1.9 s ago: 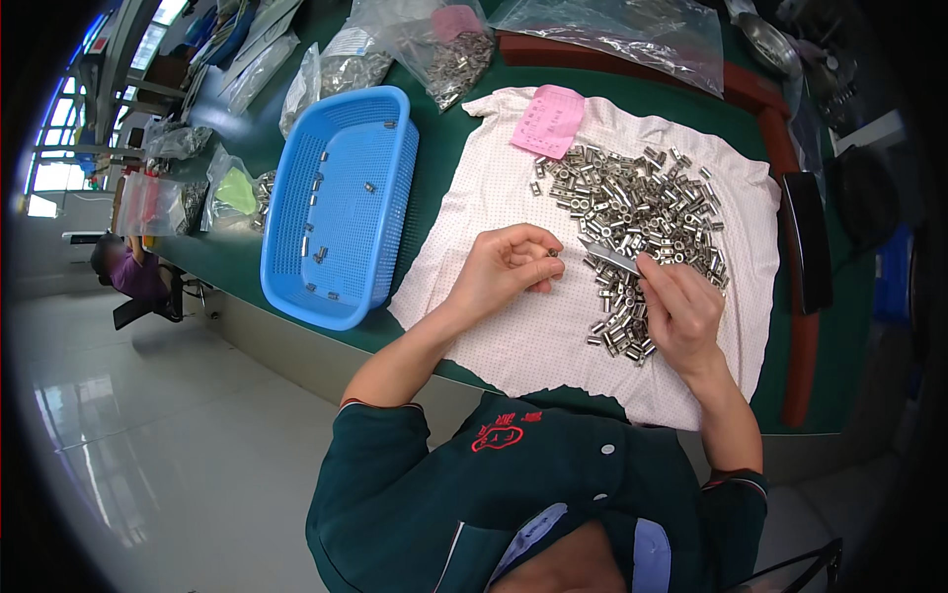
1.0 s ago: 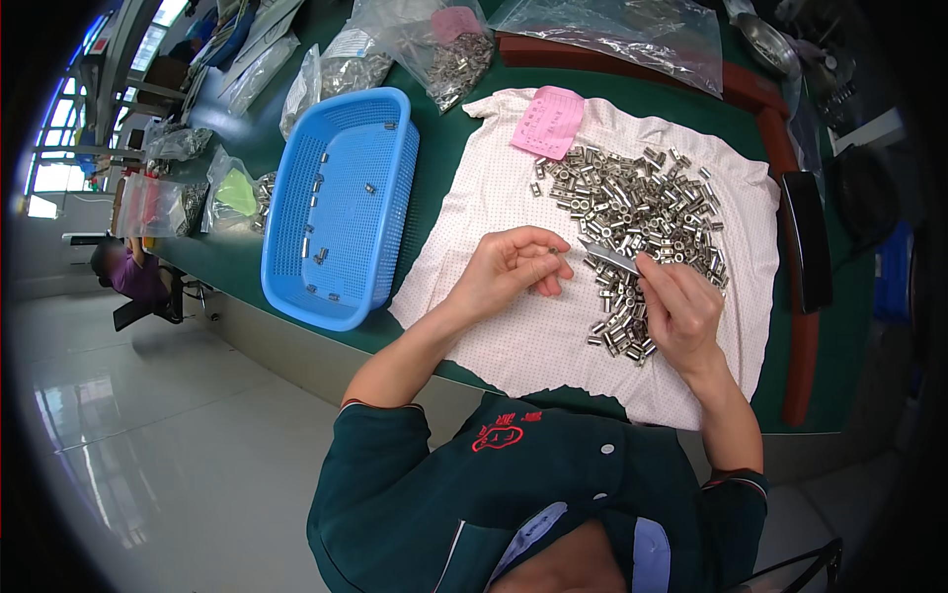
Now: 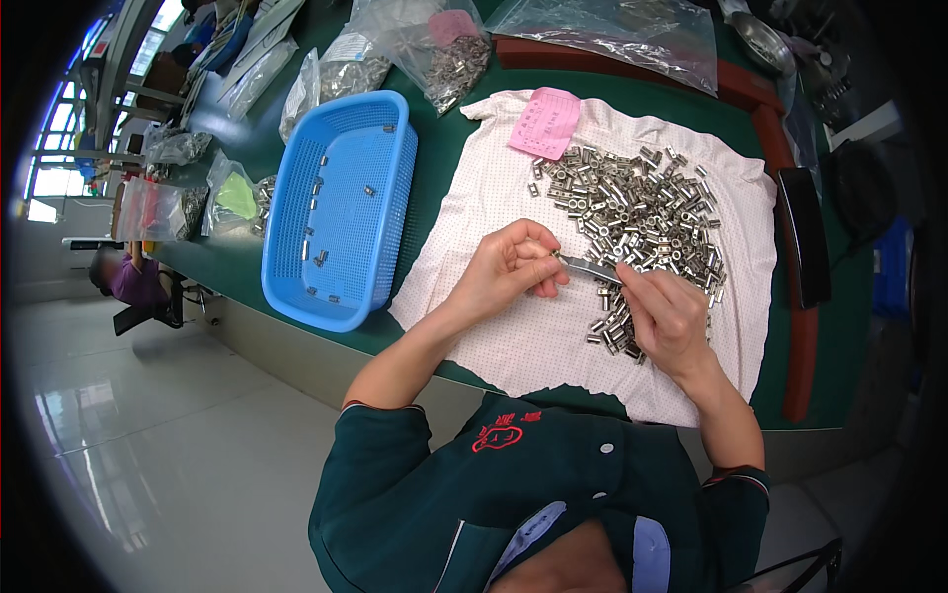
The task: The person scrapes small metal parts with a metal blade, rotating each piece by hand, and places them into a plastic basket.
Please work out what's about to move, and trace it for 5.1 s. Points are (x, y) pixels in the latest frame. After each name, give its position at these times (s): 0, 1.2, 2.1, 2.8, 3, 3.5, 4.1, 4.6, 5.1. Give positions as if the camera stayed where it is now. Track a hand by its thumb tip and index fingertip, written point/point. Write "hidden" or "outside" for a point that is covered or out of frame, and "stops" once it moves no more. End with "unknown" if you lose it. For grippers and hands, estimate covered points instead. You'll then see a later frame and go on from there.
flat metal blade: hidden (621, 248) (647, 225) (627, 236) (624, 240) (596, 256) (585, 262) stops
small metal sleeve: (533, 190) (533, 190) (533, 190) (524, 200) (525, 204) (539, 231) (543, 244) stops
left hand: (555, 263)/(558, 249) (547, 242)/(554, 270) (347, 190)/(330, 177) (518, 206)/(523, 195) (520, 211)/(523, 200) (539, 245)/(543, 223) (547, 255)/(545, 237) stops

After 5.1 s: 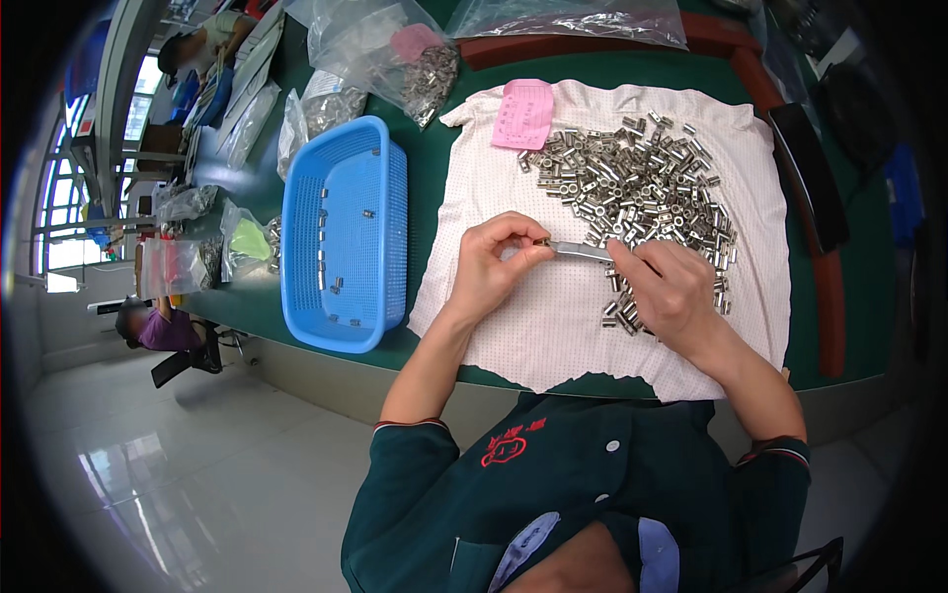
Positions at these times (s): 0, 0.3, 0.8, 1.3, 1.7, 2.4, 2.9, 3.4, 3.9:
left hand: (547, 254)/(544, 236) (547, 254)/(543, 234) (544, 254)/(541, 238) (544, 254)/(544, 236) (543, 251)/(545, 237) (539, 247)/(543, 230) (539, 244)/(538, 224) (533, 232)/(543, 229) (534, 229)/(542, 228)

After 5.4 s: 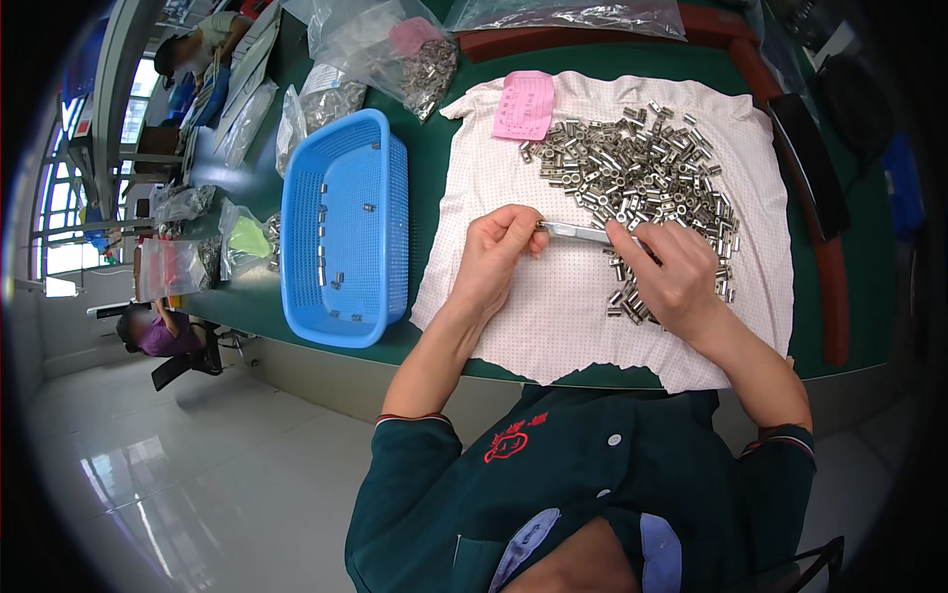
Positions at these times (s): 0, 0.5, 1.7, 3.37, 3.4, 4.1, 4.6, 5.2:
left hand: (534, 216)/(545, 219) (536, 214)/(546, 220) (534, 212)/(541, 209) (532, 209)/(548, 227) (531, 209)/(547, 228) (535, 211)/(546, 240) (522, 210)/(528, 207) (531, 216)/(544, 210)
right hand: (638, 244)/(617, 224) (624, 252)/(613, 234) (621, 255)/(610, 234) (641, 253)/(614, 226) (641, 253)/(614, 227) (639, 253)/(614, 230) (641, 241)/(623, 218) (634, 250)/(620, 227)

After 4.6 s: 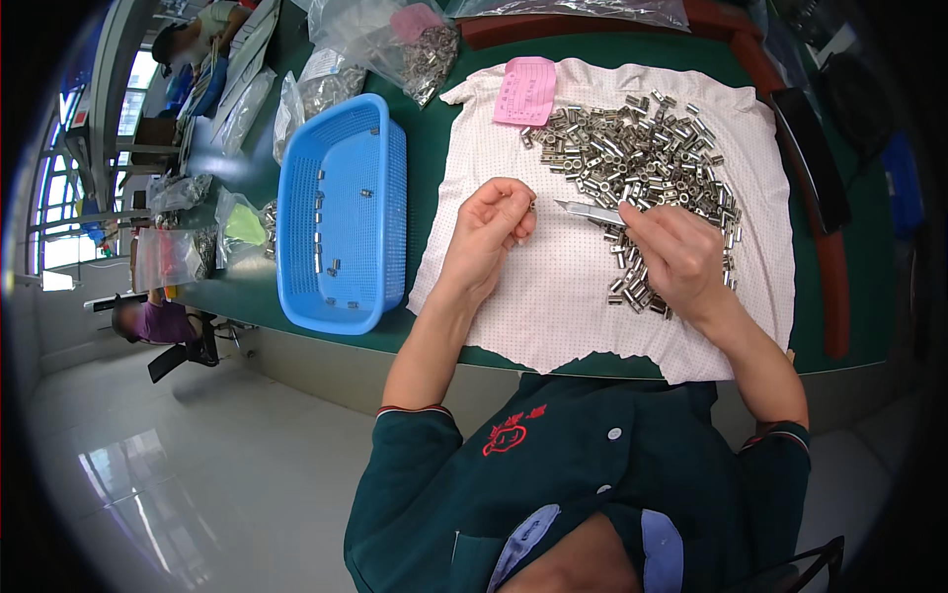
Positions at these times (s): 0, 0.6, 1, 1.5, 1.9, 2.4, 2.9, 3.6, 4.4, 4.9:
flat metal blade: (595, 213) (590, 220) (586, 222) (585, 219) (584, 217) (584, 222) (584, 226) (579, 227) (581, 231) (583, 235)
left hand: (522, 197)/(528, 194) (531, 203)/(544, 197) (538, 210)/(548, 201) (539, 210)/(551, 206) (534, 208)/(550, 207) (530, 199)/(546, 217) (531, 197)/(545, 214) (531, 191)/(546, 229) (529, 194)/(534, 239) (533, 193)/(527, 242)
right hand: (642, 230)/(625, 206) (635, 239)/(621, 215) (628, 240)/(616, 217) (645, 239)/(619, 212) (645, 237)/(618, 211) (629, 237)/(613, 215) (625, 243)/(611, 222) (641, 241)/(616, 217) (627, 245)/(611, 224) (626, 250)/(610, 232)

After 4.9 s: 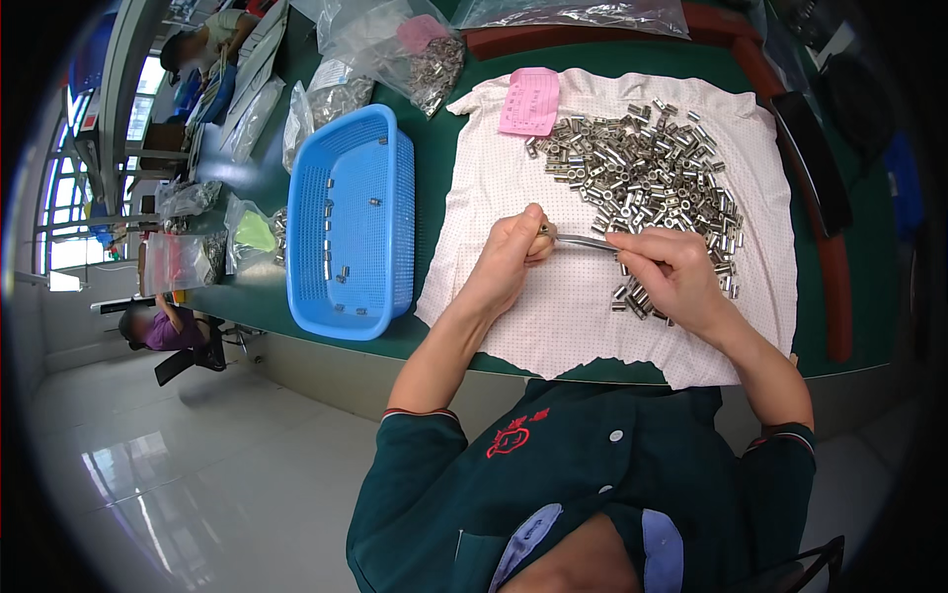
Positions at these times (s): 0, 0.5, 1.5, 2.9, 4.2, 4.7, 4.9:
flat metal blade: (587, 242) (583, 236) (622, 196) (622, 216) (585, 302) (583, 297) (586, 293)
small metal sleeve: (544, 230) (540, 233) (518, 209) (553, 205) (576, 243) (573, 241) (570, 233)
left hand: (538, 200)/(531, 249) (543, 204)/(526, 247) (533, 219)/(521, 210) (537, 199)/(557, 206) (570, 217)/(584, 252) (566, 216)/(580, 251) (565, 211)/(574, 246)
right hand: (629, 256)/(613, 238) (637, 246)/(619, 225) (655, 217)/(650, 191) (654, 240)/(641, 218) (601, 305)/(579, 246) (597, 303)/(581, 252) (601, 301)/(594, 251)

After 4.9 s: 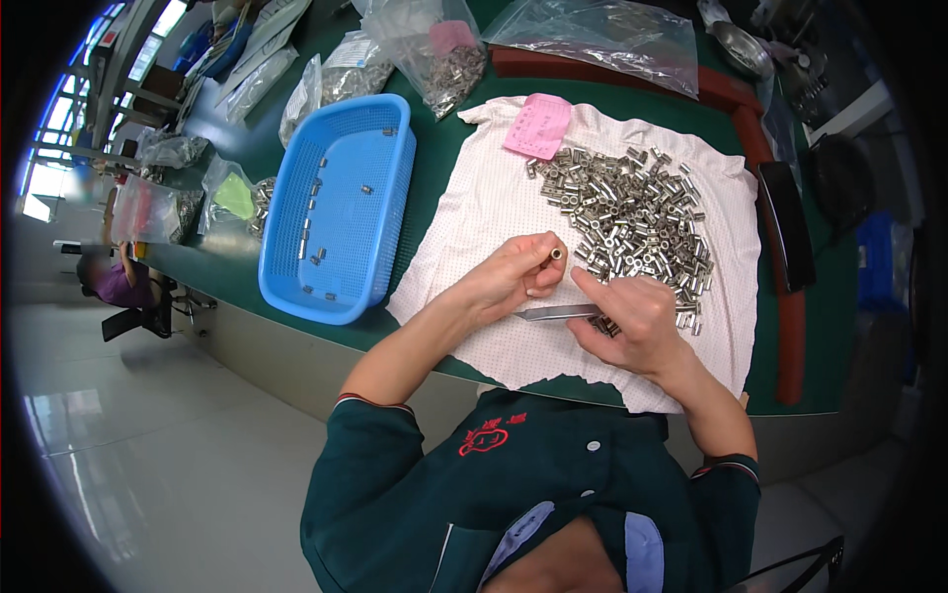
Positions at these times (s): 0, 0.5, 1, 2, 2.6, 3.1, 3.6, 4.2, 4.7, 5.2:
flat metal blade: (563, 311) (588, 258) (581, 260) (592, 252) (581, 260) (583, 255) (587, 256) (584, 256) stops
left hand: (555, 232)/(557, 266) (539, 218)/(552, 243) (539, 226)/(547, 243) (535, 225)/(544, 254) (538, 227)/(548, 231) (542, 238)/(552, 226) (543, 236)/(553, 234) (537, 231)/(549, 238) stops
right hand: (575, 321)/(577, 273) (614, 275)/(616, 260) (607, 279)/(607, 263) (616, 270)/(617, 243) (608, 278)/(608, 254) (609, 274)/(610, 255) (613, 275)/(616, 250) (609, 273)/(609, 246) (606, 276)/(607, 253) (608, 268)/(609, 243)

